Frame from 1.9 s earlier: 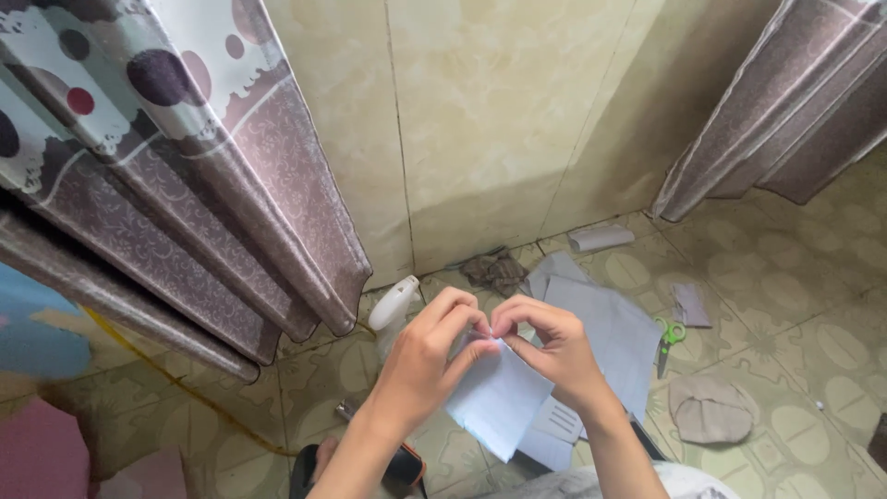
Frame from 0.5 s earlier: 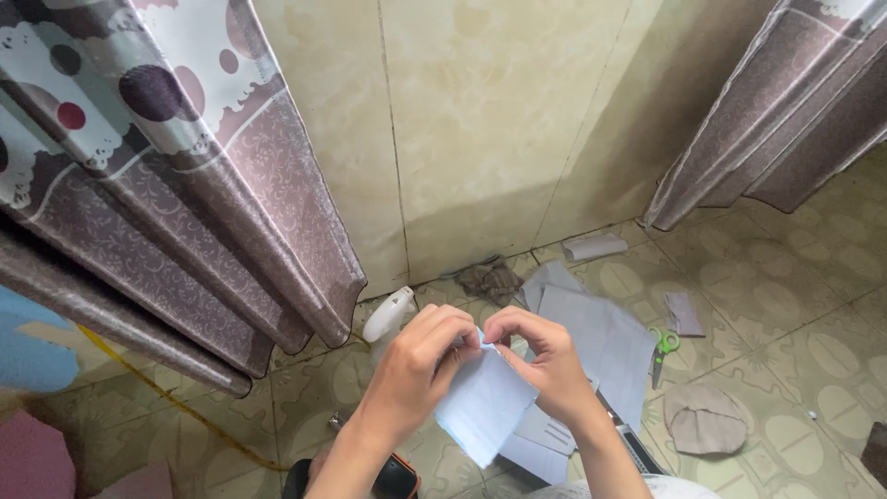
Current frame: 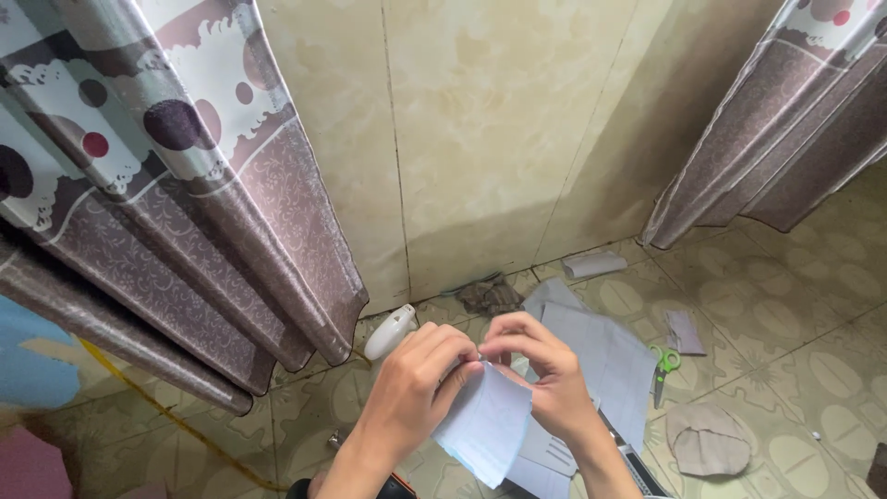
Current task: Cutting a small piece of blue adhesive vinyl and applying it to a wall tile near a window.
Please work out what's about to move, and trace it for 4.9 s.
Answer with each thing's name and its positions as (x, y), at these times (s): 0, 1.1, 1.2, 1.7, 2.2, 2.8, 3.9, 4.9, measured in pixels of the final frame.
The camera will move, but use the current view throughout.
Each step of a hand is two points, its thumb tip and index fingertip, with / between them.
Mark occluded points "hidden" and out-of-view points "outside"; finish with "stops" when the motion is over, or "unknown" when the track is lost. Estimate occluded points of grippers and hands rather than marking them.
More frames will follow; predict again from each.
small blue adhesive vinyl piece: (486, 421) (491, 421) (491, 422) (492, 417) (489, 415) (478, 409) (467, 399) (483, 419)
left hand: (478, 368)/(470, 363) (482, 370)/(477, 361) (482, 370)/(477, 361) (487, 374)/(480, 364) (484, 368)/(479, 361) (480, 363)/(477, 354) (478, 368)/(475, 356) (491, 369)/(489, 354)

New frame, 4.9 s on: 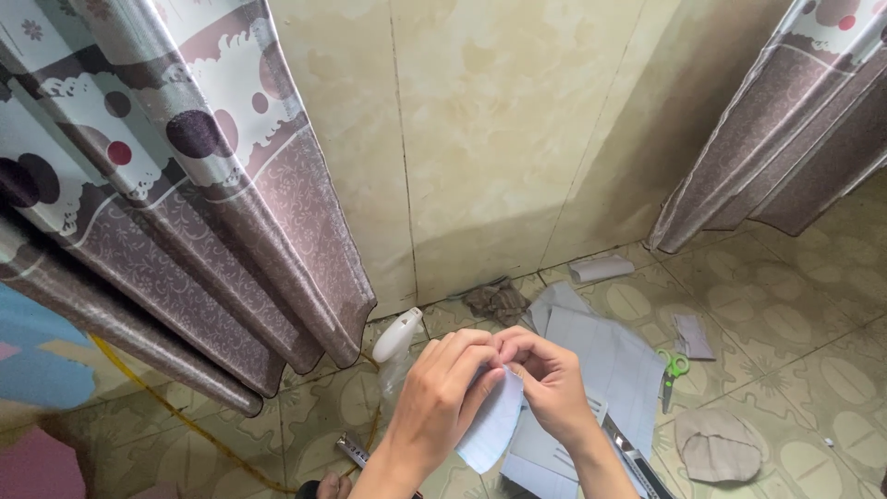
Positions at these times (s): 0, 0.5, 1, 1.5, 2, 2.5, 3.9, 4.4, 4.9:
small blue adhesive vinyl piece: (493, 421) (491, 406) (489, 419) (487, 417) (491, 406) (492, 407) (491, 411) (481, 373) (485, 410)

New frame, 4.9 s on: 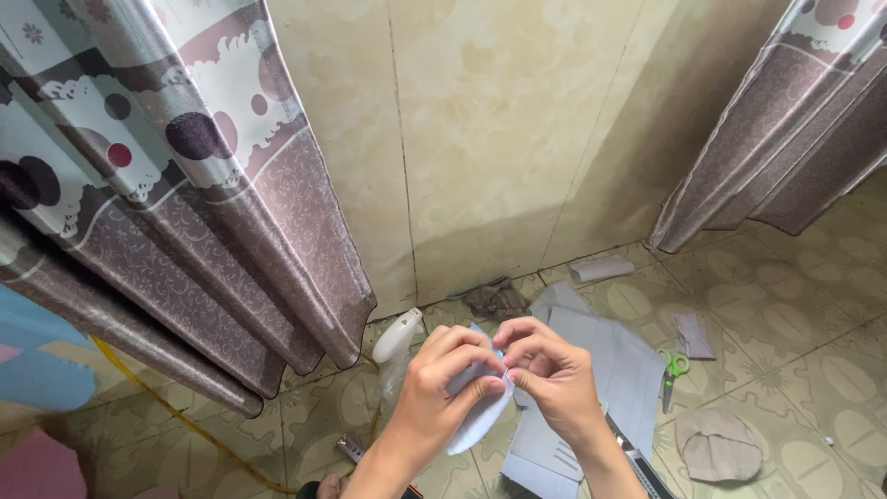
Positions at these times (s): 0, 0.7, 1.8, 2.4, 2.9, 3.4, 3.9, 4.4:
small blue adhesive vinyl piece: (484, 409) (493, 395) (485, 424) (480, 427) (479, 419) (481, 435) (486, 402) (482, 403)
right hand: (500, 377)/(506, 369) (511, 385)/(515, 380) (502, 384)/(511, 379) (497, 389)/(505, 385) (497, 384)/(506, 380) (499, 398)/(509, 392) (500, 378)/(508, 370) (502, 380)/(511, 373)

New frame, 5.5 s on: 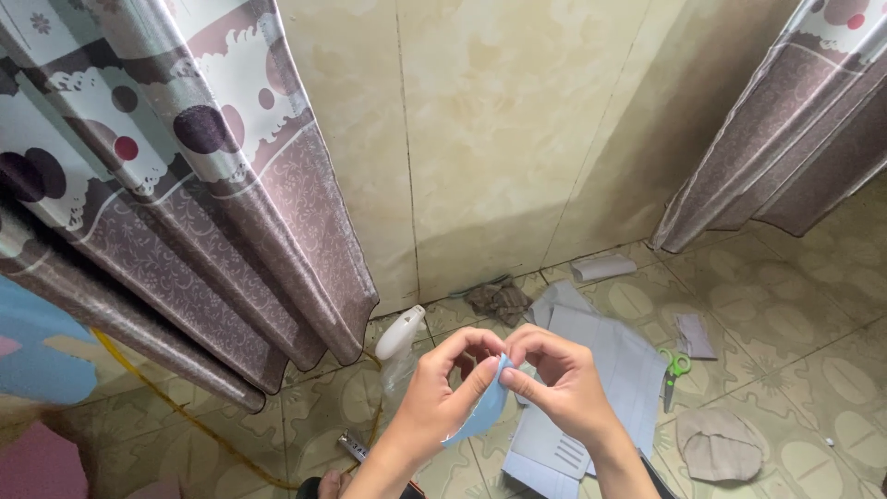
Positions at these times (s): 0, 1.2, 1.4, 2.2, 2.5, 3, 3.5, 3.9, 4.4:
small blue adhesive vinyl piece: (485, 406) (479, 409) (481, 412) (480, 425) (487, 433) (486, 410) (490, 405) (508, 412) (493, 398)
left hand: (500, 369)/(503, 357) (493, 357)/(492, 357) (490, 356)/(490, 358) (495, 374)/(497, 365) (491, 377)/(496, 373) (488, 365)/(490, 359) (488, 356)/(489, 354) (501, 376)/(498, 366) (505, 379)/(501, 372)
right hand: (502, 380)/(510, 373) (495, 370)/(502, 366) (498, 365)/(500, 360) (504, 368)/(504, 370) (504, 382)/(507, 375) (499, 358)/(500, 353) (506, 353)/(504, 349) (500, 371)/(500, 324) (504, 379)/(513, 379)

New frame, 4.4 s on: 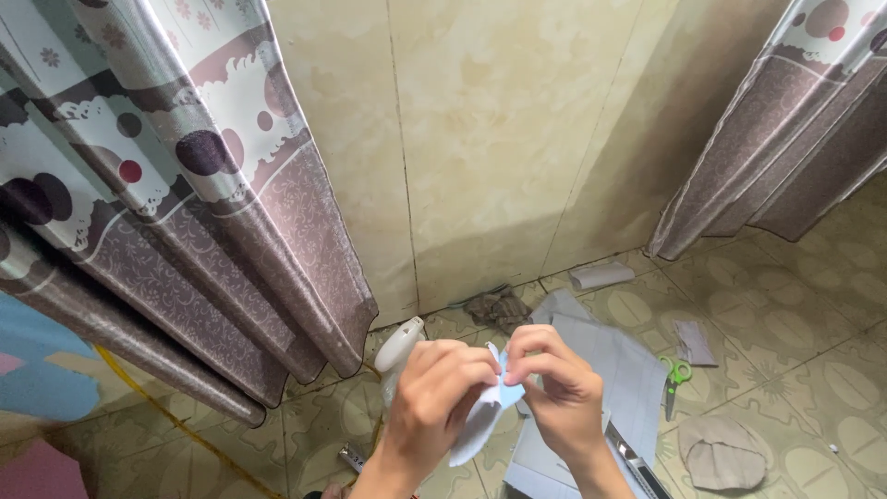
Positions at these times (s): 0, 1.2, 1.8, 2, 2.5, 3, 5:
small blue adhesive vinyl piece: (488, 406) (494, 412) (485, 396) (486, 399) (481, 396) (503, 421) (473, 347)
left hand: (499, 387)/(495, 380) (501, 393)/(504, 386) (481, 396)/(486, 356) (480, 399)/(482, 356) (481, 401)/(487, 371) (489, 398)/(497, 380) (444, 350)/(444, 326)
right hand: (499, 387)/(507, 387) (507, 397)/(518, 380) (501, 362)/(497, 354) (500, 361)/(495, 354) (500, 374)/(497, 349) (522, 396)/(516, 381) unknown

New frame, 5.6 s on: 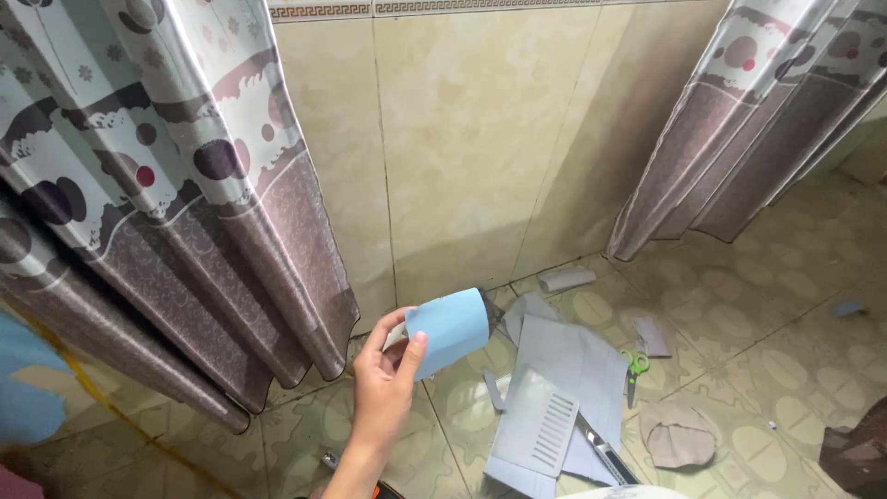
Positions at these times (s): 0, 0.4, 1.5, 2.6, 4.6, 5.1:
small blue adhesive vinyl piece: (448, 330) (447, 337) (425, 406) (429, 416) (418, 369) (407, 282)
gray slotted plastic squeegee: (539, 423) (539, 423) (516, 431) (532, 429) hidden hidden
left hand: (423, 342)/(418, 314) (422, 339)/(416, 313) (399, 340)/(411, 337) (437, 361)/(436, 359) (388, 341)/(375, 323) (370, 249)/(353, 227)
right hand: (829, 391)/(814, 395) (617, 341)/(626, 338) (534, 422)/(499, 381) (434, 410)/(432, 396) unknown

